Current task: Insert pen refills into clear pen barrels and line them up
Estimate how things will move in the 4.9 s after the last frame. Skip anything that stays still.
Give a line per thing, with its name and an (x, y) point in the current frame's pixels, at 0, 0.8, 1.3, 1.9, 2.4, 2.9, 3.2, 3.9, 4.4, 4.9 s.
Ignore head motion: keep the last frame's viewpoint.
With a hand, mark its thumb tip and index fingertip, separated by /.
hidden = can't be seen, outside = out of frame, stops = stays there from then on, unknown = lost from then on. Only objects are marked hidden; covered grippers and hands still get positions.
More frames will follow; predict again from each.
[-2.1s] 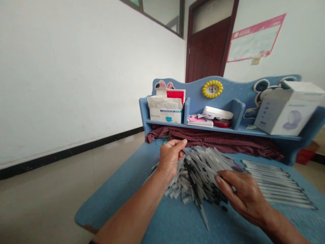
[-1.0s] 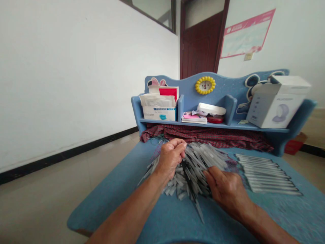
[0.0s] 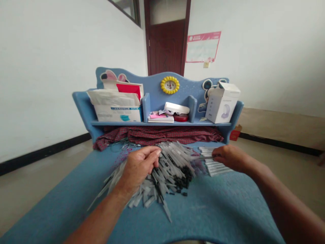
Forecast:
clear pen with black end: (207, 158) (219, 160) (218, 161) hidden hidden hidden hidden hidden hidden hidden
thin black pen refill: hidden hidden hidden hidden hidden hidden (167, 162) (176, 147) stops
left hand: (160, 152)/(162, 153) (166, 160)/(167, 162) (161, 157)/(163, 160) (161, 159)/(164, 162) (162, 161)/(166, 157) (158, 161)/(162, 160) (152, 158)/(154, 157) (149, 158)/(150, 160) (151, 159)/(152, 162) (153, 160)/(155, 162)
right hand: (215, 158)/(215, 162) (229, 160)/(227, 163) (229, 160)/(229, 163) (182, 180)/(186, 179) (185, 167)/(187, 171) (172, 161)/(173, 162) (171, 163)/(171, 166) (192, 142)/(193, 148) (191, 143)/(192, 147) (192, 143)/(192, 145)

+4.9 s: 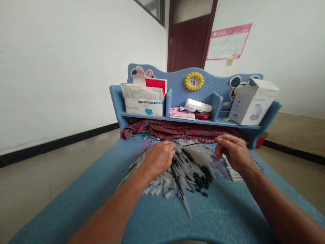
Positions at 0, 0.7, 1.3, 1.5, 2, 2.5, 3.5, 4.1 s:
clear pen barrel: (176, 147) (184, 153) (188, 157) (189, 158) (195, 160) (198, 161) (199, 164) (199, 165)
thin black pen refill: (200, 142) (194, 159) hidden hidden hidden hidden hidden hidden
small black pen end cap: hidden hidden (202, 184) (203, 173) (207, 152) (207, 154) (207, 155) (208, 158)
left hand: (174, 152)/(175, 154) (184, 152)/(185, 154) (186, 158)/(189, 159) (187, 161)/(190, 163) (190, 165)/(193, 168) (198, 169)/(199, 171) (202, 174)/(202, 178) (199, 174)/(201, 175)
right hand: (217, 139)/(216, 142) (201, 166)/(203, 173) (207, 190)/(207, 191) (203, 179)/(203, 176) (207, 157)/(205, 155) (207, 158)/(204, 155) (208, 159)/(205, 155) (209, 162)/(205, 160)

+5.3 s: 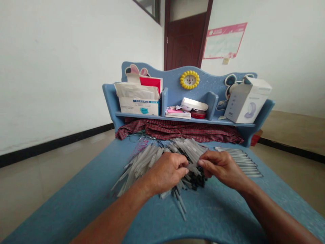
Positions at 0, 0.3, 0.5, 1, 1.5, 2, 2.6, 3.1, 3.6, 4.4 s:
clear pen barrel: (191, 163) (190, 164) (190, 163) (190, 162) (191, 160) (193, 165) (209, 133) (208, 133) (208, 133) (191, 146)
left hand: (186, 171)/(187, 174) (186, 170)/(186, 173) (186, 170)/(186, 173) (187, 170)/(185, 173) (183, 165)/(185, 168) (188, 164)/(187, 171) (194, 149)/(193, 147) (197, 149)/(197, 148) (197, 145)/(196, 144) (167, 130)/(168, 130)
right hand: (199, 161)/(204, 171) (198, 161)/(203, 172) (198, 162)/(201, 169) (197, 162)/(204, 174) (193, 160)/(201, 173) (194, 165)/(203, 175) (215, 138)/(217, 149) (213, 137)/(215, 147) (213, 137)/(215, 147) (203, 154)/(209, 163)

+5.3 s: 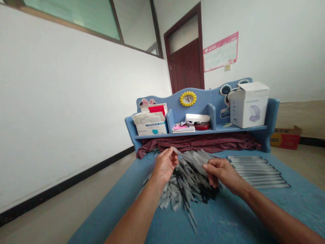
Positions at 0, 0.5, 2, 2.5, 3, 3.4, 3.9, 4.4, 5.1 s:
clear pen barrel: (192, 160) (187, 164) (188, 163) (187, 165) (189, 164) (188, 162) (224, 161) (248, 168) hidden
left hand: (175, 148)/(174, 151) (172, 151)/(173, 151) (175, 150)/(174, 151) (173, 151)/(172, 154) (176, 151)/(173, 156) (181, 151)/(177, 157) (187, 154)/(187, 159) (192, 160)/(192, 163) (189, 159)/(189, 161)
right hand: (201, 165)/(210, 176) (197, 172)/(204, 181) (198, 170)/(202, 178) (197, 173)/(199, 181) (199, 172)/(200, 180) (196, 171)/(197, 177) (234, 163)/(232, 164) (263, 171)/(261, 174) (217, 178)/(223, 182)

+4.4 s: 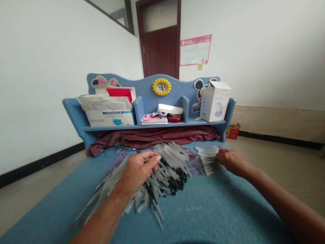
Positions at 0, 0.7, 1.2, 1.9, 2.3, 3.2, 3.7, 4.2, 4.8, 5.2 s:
clear pen barrel: hidden hidden hidden hidden (151, 157) (156, 161) (166, 164) (158, 160) (162, 164) (169, 170)
thin black pen refill: hidden hidden hidden (175, 178) (176, 168) (177, 169) (170, 166) hidden hidden hidden
small black pen end cap: hidden hidden hidden hidden hidden hidden hidden hidden (183, 187) (179, 169)
left hand: (162, 157)/(162, 160) (158, 156)/(159, 159) (165, 169)/(172, 160) (156, 165)/(159, 167) (148, 161)/(152, 162) (151, 164)/(153, 166) (163, 169)/(167, 171) (160, 164)/(163, 166) (163, 169)/(166, 169) (165, 172)/(166, 174)
right hand: (221, 160)/(219, 163) (186, 172)/(190, 175) (180, 173)/(184, 180) (180, 179)/(183, 184) (192, 172)/(195, 180) (196, 174)/(201, 183) (172, 168)/(184, 178) (190, 188)/(187, 192) (189, 189)/(186, 193) (180, 172)/(180, 174)

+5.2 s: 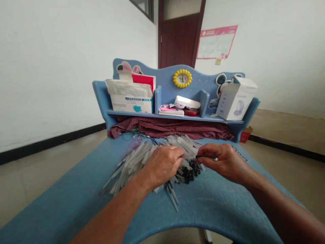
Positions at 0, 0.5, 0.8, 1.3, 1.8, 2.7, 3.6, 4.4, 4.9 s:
clear pen barrel: (186, 157) (187, 156) (186, 158) (186, 157) (184, 154) (179, 149) (181, 151) stops
small black pen end cap: (197, 157) (195, 156) (194, 157) (193, 157) (191, 153) hidden hidden hidden hidden
left hand: (182, 159)/(182, 161) (183, 160)/(182, 162) (182, 161)/(182, 163) (181, 161)/(184, 162) (179, 158)/(179, 158) (174, 154)/(174, 155) (175, 154)/(174, 154) (177, 152)/(180, 152) (178, 153)/(179, 155)
right hand: (199, 160)/(198, 163) (197, 159)/(194, 161) (196, 160)/(194, 164) (195, 161)/(192, 160) (191, 154)/(193, 159) (182, 150)/(185, 154) (185, 150)/(189, 159) (188, 146)/(190, 157) (187, 149)/(191, 160)

